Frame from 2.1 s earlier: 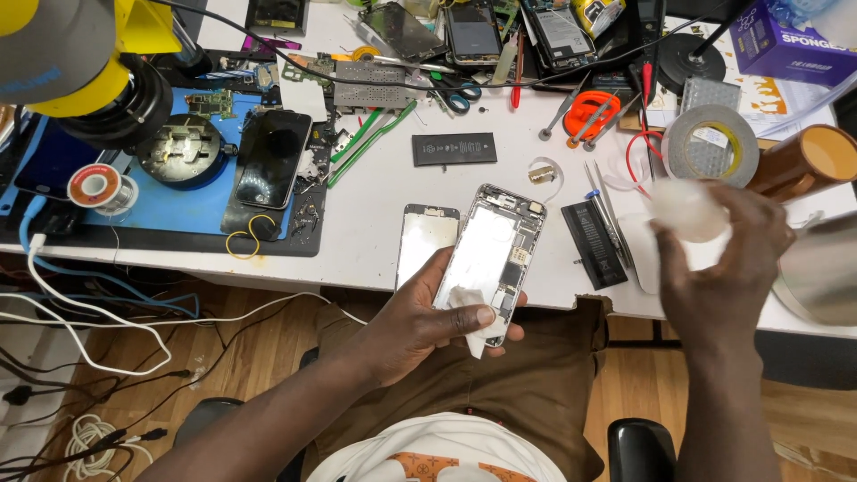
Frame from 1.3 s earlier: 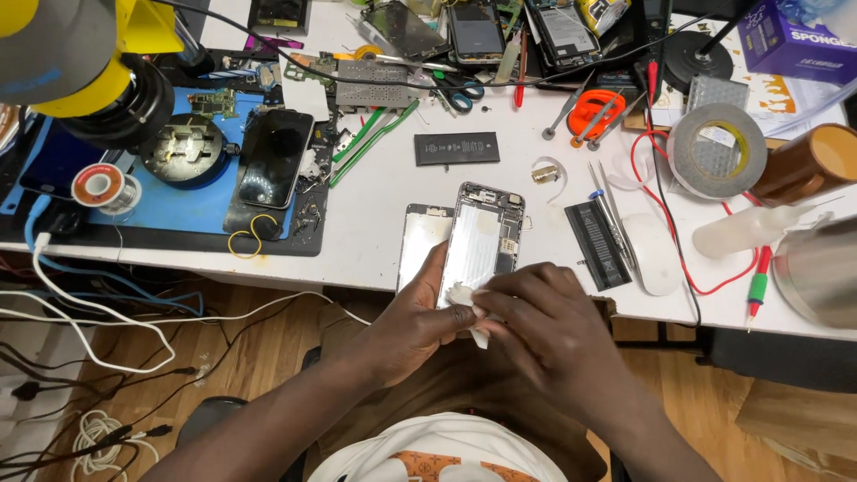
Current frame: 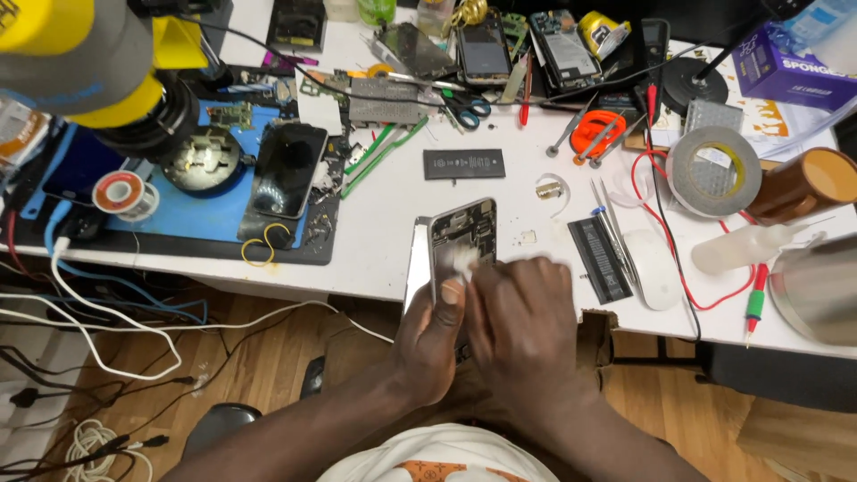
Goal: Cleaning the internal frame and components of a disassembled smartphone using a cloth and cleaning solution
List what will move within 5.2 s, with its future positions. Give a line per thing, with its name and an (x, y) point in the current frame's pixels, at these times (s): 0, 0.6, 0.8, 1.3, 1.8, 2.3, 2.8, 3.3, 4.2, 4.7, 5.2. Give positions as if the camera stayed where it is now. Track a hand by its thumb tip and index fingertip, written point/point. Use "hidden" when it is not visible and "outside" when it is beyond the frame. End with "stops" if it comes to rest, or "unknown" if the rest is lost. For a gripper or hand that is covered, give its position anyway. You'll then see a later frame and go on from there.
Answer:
opened smartphone housing: (463, 268) (474, 276) (469, 275) (461, 276) (452, 271) (448, 273) (438, 258) (436, 263) (445, 244) (462, 266) (443, 237)
crumpled white cleaning cloth: (463, 261) (454, 265) (453, 263) (451, 257) (442, 244) (436, 247) (435, 267) (435, 245) (444, 292) (462, 252) (435, 306)
left hand: (455, 287)/(508, 288) (458, 291)/(496, 309) (449, 281)/(484, 282) (445, 295)/(468, 310) (451, 287)/(486, 301) (449, 291)/(488, 286) (410, 271)/(460, 271) (414, 267)/(474, 286) (417, 243)/(492, 241) (415, 243)/(488, 256) (402, 220)/(485, 232)
right hand: (462, 276)/(476, 276) (465, 272)/(462, 264) (462, 263)/(455, 259) (461, 263)/(459, 250) (454, 252)/(451, 243) (436, 276)/(434, 257) (442, 263)/(442, 263) (442, 257)/(435, 252) (450, 281)/(455, 273) (465, 247)/(467, 243) (439, 282)/(450, 284)

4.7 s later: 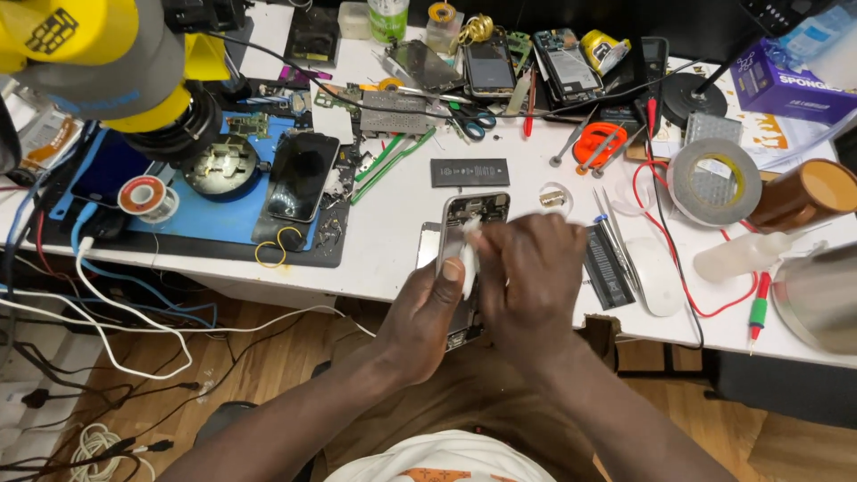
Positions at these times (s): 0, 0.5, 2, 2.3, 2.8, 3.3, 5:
opened smartphone housing: (469, 265) (451, 236) (434, 226) (432, 228) (439, 225) (437, 235) (550, 267)
crumpled white cleaning cloth: (469, 252) (442, 304) (446, 281) (437, 297) (429, 296) (454, 279) hidden
left hand: (425, 241)/(493, 257) (413, 219)/(490, 234) (396, 202)/(479, 193) (390, 199)/(478, 195) (380, 201)/(481, 198) (375, 204)/(486, 200) (504, 298)/(504, 248)
right hand: (472, 246)/(473, 243) (446, 280)/(456, 283) (463, 276)/(456, 265) (452, 291)/(447, 277) (443, 294)/(436, 282) (467, 279)/(464, 271) unknown

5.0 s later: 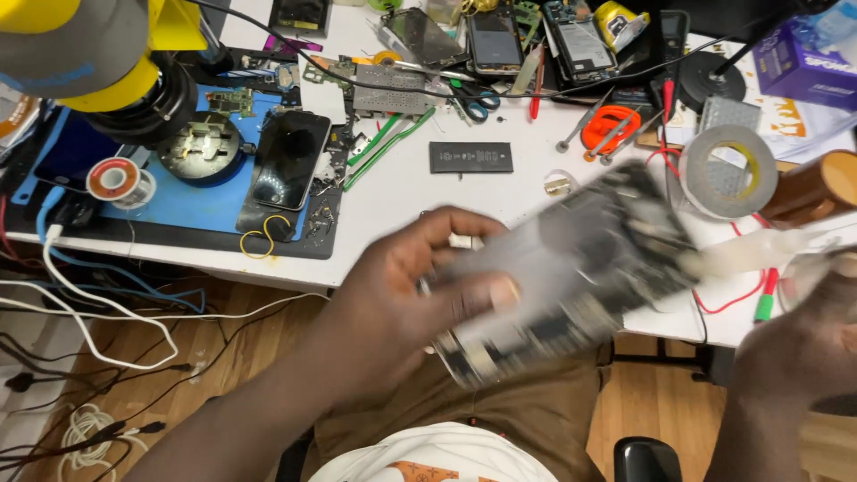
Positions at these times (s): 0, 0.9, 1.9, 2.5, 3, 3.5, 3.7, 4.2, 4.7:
opened smartphone housing: (562, 274) (521, 286) (528, 297) (529, 293) (514, 297) (513, 299) (510, 297) (514, 297) (510, 264)
crumpled white cleaning cloth: hidden (677, 258) hidden (830, 259) (523, 274) (514, 271) (509, 268) (504, 271) (572, 251)
translucent plastic squeeze bottle: (743, 254) (639, 267) (753, 241) (746, 256) stops
left hand: (511, 311)/(510, 249) (484, 270)/(497, 264) (495, 288)/(508, 265) (500, 291)/(515, 277) (501, 301)/(515, 285) (496, 300)/(506, 298) (495, 301)/(501, 304) (492, 299)/(511, 282) (486, 273)/(500, 251)

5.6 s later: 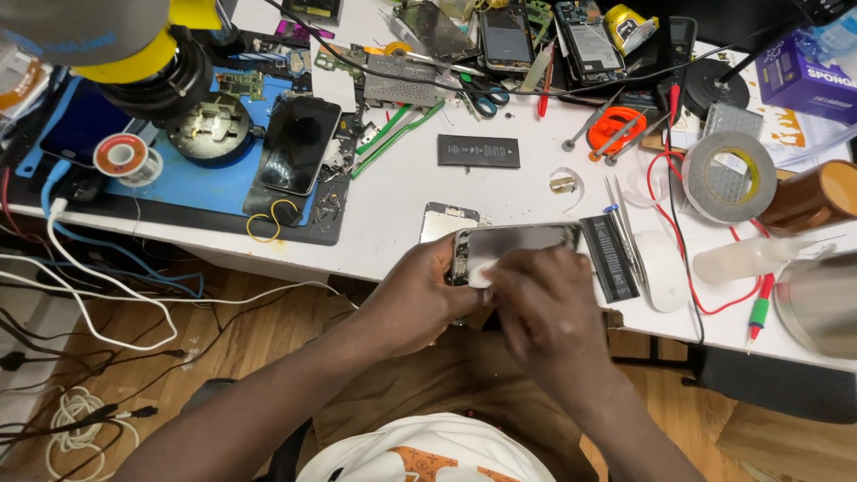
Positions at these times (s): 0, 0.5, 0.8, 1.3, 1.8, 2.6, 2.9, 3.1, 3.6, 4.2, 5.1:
opened smartphone housing: (516, 253) (522, 243) (520, 249) (525, 227) (538, 238) (542, 248) (542, 269) (540, 271) (533, 266) (504, 271) (483, 241)
crumpled white cleaning cloth: (482, 273) (487, 259) (533, 227) (557, 235) (466, 277) (734, 274) (539, 268) (574, 235) (555, 227) (510, 275) (625, 224)
left hand: (487, 295)/(504, 254) (490, 284)/(505, 245) (493, 286)/(508, 252) (480, 256)/(501, 224) (450, 292)/(511, 233) (484, 276)/(454, 205) (498, 322)/(487, 256) (514, 334)/(536, 236) (513, 333)/(532, 235) (499, 306)/(504, 225) (435, 211)/(492, 179)
right hand: (508, 268)/(494, 267) (520, 258)/(506, 257) (546, 231)/(531, 226) (559, 242)/(554, 233) (490, 285)/(481, 268) (763, 284)/(794, 261) (567, 285)/(563, 275) (575, 247)/(573, 237) (565, 224)/(564, 222) (513, 280)/(518, 282) (624, 221)/(627, 220)

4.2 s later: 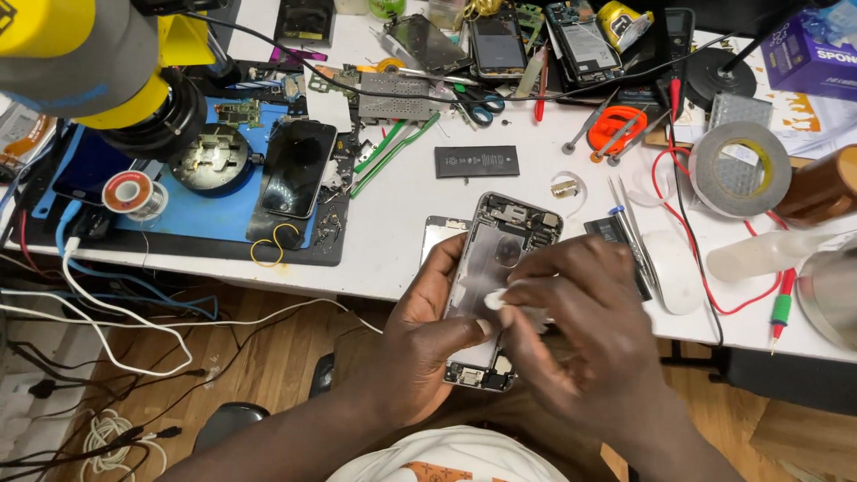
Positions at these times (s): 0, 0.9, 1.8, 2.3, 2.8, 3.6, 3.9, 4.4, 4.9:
opened smartphone housing: (498, 291) (469, 265) (477, 288) (485, 346) (468, 347) (433, 309) (370, 242) (351, 251) (362, 263)
crumpled white cleaning cloth: (497, 300) (619, 238) (577, 224) (522, 275) (513, 278) (646, 213) (623, 226) stops
left hand: (494, 327)/(497, 243) (415, 241)/(478, 200) (455, 258)/(483, 218) (511, 302)/(524, 281) (502, 310)/(516, 289) (455, 257)/(463, 225) (370, 193)/(384, 143) (361, 187)/(371, 150) (374, 187)/(393, 168)
right hand: (503, 303)/(509, 304) (618, 233)/(622, 231) (573, 232)/(578, 221) (532, 271)/(524, 264) (518, 278)/(514, 277) (635, 203)/(625, 204) (564, 270)/(563, 275) (483, 329)/(481, 357) (554, 298)/(555, 298)

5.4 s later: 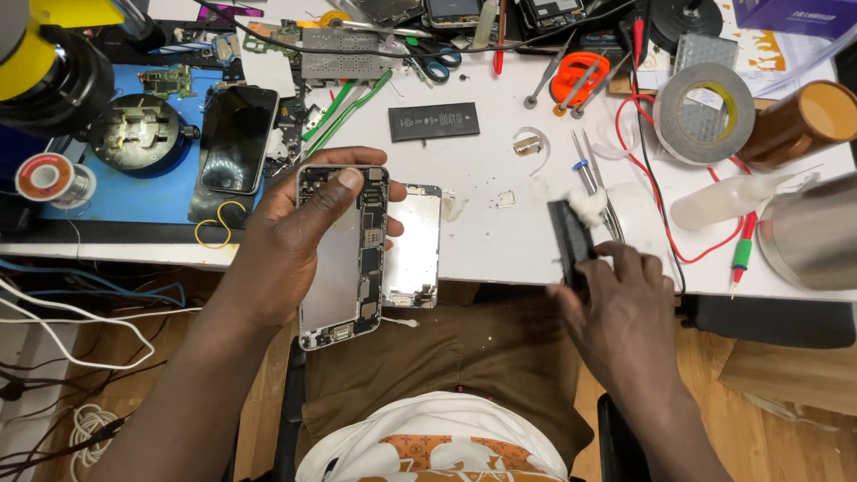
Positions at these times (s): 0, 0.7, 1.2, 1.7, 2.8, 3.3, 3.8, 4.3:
opened smartphone housing: (341, 257) (404, 310) (472, 282) (368, 196) (549, 247) (548, 232) (560, 239) (543, 294)
crumpled white cleaning cloth: (587, 205) (523, 258) (604, 303) (471, 133) (185, 68) stops
black phone battery: (572, 245) (552, 305) (607, 348) (604, 354) (587, 310) (575, 261) (581, 272) (558, 316)
left hand: (354, 173)/(385, 165) (462, 298)/(498, 279) (540, 302)/(575, 303) (421, 160)/(408, 126) (487, 265)/(503, 207) (498, 283)/(497, 233) (505, 287)/(491, 259) (506, 275)/(516, 210)
right hand: (556, 289)/(584, 269) (588, 306)/(586, 310) (629, 352)/(630, 352) (626, 361)/(625, 354) (654, 268)/(689, 247) (655, 244)/(704, 236) (643, 248)/(687, 237) (599, 274)/(627, 272)

